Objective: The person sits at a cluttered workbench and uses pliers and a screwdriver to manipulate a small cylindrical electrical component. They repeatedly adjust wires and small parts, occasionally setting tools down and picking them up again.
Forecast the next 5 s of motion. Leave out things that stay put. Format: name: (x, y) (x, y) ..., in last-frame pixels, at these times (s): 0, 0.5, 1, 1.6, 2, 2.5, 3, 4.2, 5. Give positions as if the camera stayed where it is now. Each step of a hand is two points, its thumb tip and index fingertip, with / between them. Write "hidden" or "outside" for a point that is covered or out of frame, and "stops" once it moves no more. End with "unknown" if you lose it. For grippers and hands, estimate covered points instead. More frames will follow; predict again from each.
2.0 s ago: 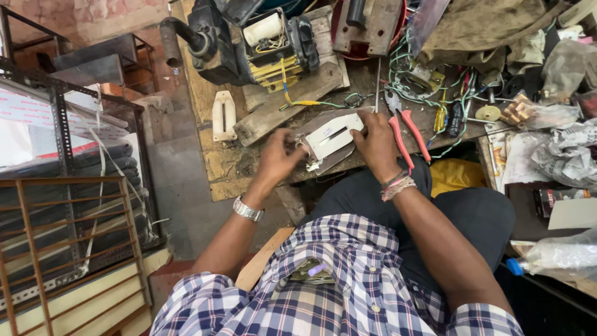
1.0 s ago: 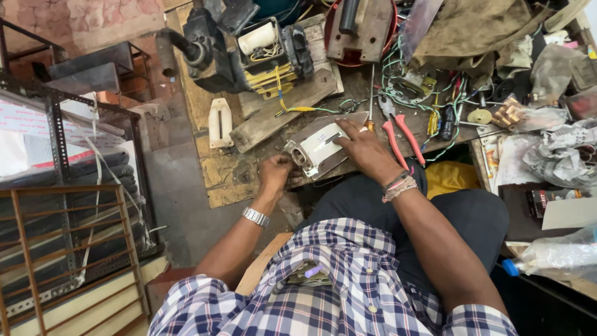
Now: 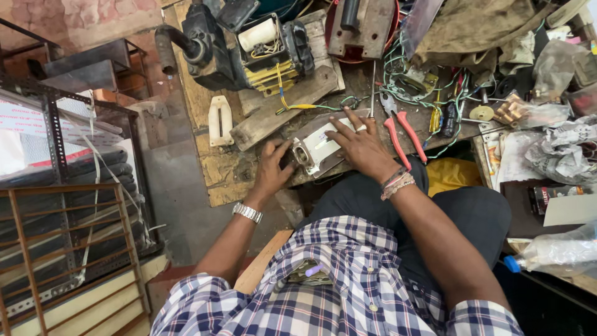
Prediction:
left hand: (293, 165)/(289, 140) (281, 143)/(283, 139) (291, 143)/(288, 136) (285, 133)/(285, 128) (294, 140)/(294, 134) (293, 142)/(293, 137) (295, 139)/(293, 134) (294, 164)/(297, 163) (299, 164)/(289, 151)
right hand: (344, 154)/(330, 133) (336, 146)/(326, 139) (334, 148)/(326, 144) (333, 148)/(328, 145) (333, 148)/(328, 144) (333, 168)/(335, 167) (327, 180)/(326, 176) (342, 147)/(332, 124) (345, 146)/(332, 133)

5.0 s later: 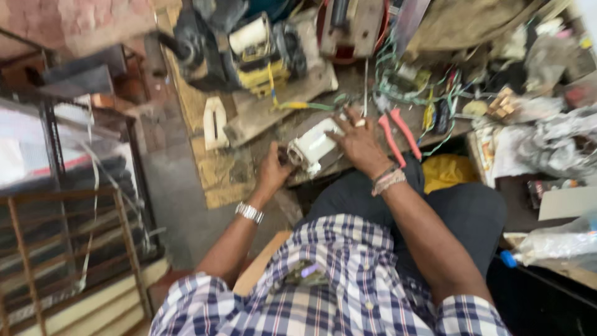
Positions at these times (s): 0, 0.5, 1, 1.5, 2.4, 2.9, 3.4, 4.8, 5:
white slotted iron heating element: (316, 143) (297, 137) (297, 137) (297, 137) (297, 137) (297, 137) (297, 137) hidden hidden
iron top plate with black handle: (349, 23) outside (353, 4) (349, 114) (328, 125) (327, 126) (327, 123) (325, 130) (327, 131)
left hand: (294, 162)/(284, 149) (292, 158)/(282, 138) (289, 156)/(276, 138) (285, 154)/(276, 140) (303, 161)/(287, 140) (304, 161)/(287, 138) (304, 157)/(285, 133) (310, 159)/(291, 133) (316, 171)/(288, 127)
right hand: (340, 142)/(327, 130) outside outside (347, 98)/(339, 101) (326, 116)/(322, 120) (324, 118)/(321, 119) (327, 115)/(324, 119) (326, 118)/(323, 124) (339, 126)/(339, 130)

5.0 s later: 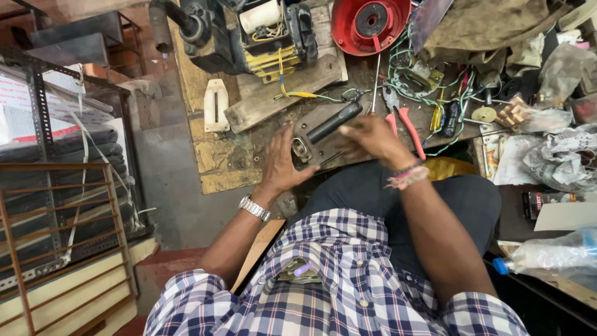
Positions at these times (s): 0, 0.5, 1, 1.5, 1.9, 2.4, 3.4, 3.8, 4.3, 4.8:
worn cream slotted heating element: (215, 106) (215, 106) (215, 106) (215, 106) (215, 106) (215, 106) (215, 106) (215, 106) (214, 108) (212, 121)
left hand: (316, 169)/(291, 121) (314, 170)/(289, 125) (295, 141)/(288, 142) (297, 142)/(283, 140) (298, 143)/(289, 135) (297, 141)/(291, 139) (288, 129)/(282, 126) (264, 136)/(260, 129) (222, 129)/(200, 122) (205, 133)/(201, 131)
right hand: (344, 125)/(343, 129) (343, 130)/(334, 108) (338, 133)/(333, 109) (327, 146)/(326, 121) (315, 170)/(308, 158) (315, 167)/(307, 155) (365, 148)/(381, 131) (376, 139)/(388, 123) (380, 136)/(386, 126) (383, 134)/(388, 124)

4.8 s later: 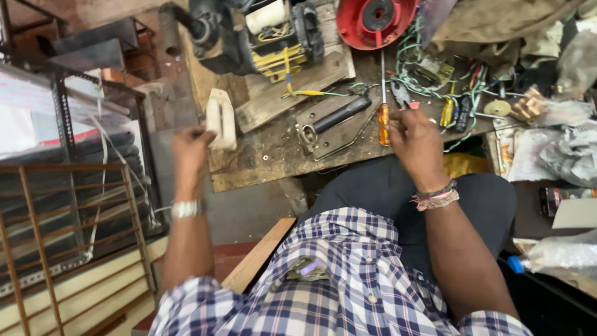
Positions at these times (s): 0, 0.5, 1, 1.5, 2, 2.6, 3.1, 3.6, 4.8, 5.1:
worn cream slotted heating element: (221, 119) (352, 116) (358, 104) (362, 112) (354, 111) (345, 122) (345, 90) (230, 117) (228, 125) (228, 125)
small translucent mica piece: hidden hidden hidden hidden hidden hidden hidden (389, 126) (360, 122) (360, 123)
left hand: (214, 131)/(211, 129) (326, 127)/(331, 116) (342, 116)/(344, 115) (352, 122)/(348, 127) (356, 109)/(352, 113) (342, 95)/(338, 102) (343, 101)/(349, 98) (222, 133)/(225, 124) (354, 129)/(351, 124) (355, 124)/(347, 122)
right hand: (389, 127)/(394, 116) (374, 126)/(370, 109) (371, 124)/(384, 106) (369, 120)/(381, 112) (360, 122)/(367, 117) (368, 128)/(368, 129) (369, 128)/(366, 121) (394, 125)/(393, 123) (366, 122)/(367, 119) (370, 122)/(363, 120)

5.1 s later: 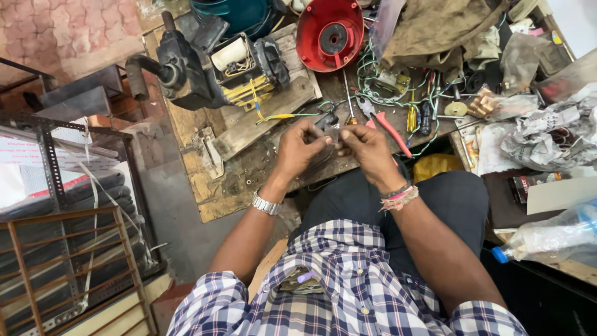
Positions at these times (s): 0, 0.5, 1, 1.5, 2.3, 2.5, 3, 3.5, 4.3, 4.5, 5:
small translucent mica piece: (334, 138) (333, 141) (326, 151) (314, 161) (298, 163) hidden hidden hidden hidden hidden hidden
left hand: (329, 139)/(321, 138) (324, 139)/(326, 135) (319, 153)/(318, 147) (294, 164)/(278, 141) (286, 158)/(275, 146) (280, 158)/(275, 147) (281, 156)/(277, 147) (285, 156)/(277, 151) stops
right hand: (343, 136)/(337, 134) (343, 141)/(339, 136) (330, 153)/(329, 146) (317, 159)/(321, 154) (305, 162)/(306, 157) (300, 162)/(303, 159) (298, 162)/(298, 157) (298, 163)/(303, 159) (303, 170)/(301, 163) (298, 173)/(297, 160) (302, 177)/(300, 167)

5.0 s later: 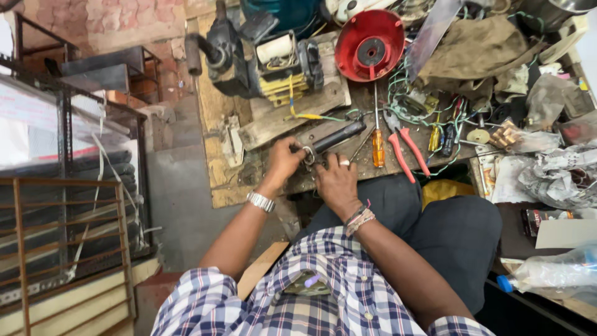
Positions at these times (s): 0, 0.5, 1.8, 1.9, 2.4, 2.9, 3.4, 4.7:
left hand: (305, 151)/(301, 149) (294, 153)/(288, 145) (256, 178)/(257, 176) (266, 173)/(264, 171) (324, 167)/(327, 169) (266, 167)/(263, 166) (248, 168)/(245, 167) (292, 181)/(290, 177)
right hand: (319, 178)/(318, 168) (404, 144)/(405, 135) (392, 145)/(390, 137) (375, 152)/(373, 143) (332, 172)/(328, 168) (326, 168)/(325, 165) stops

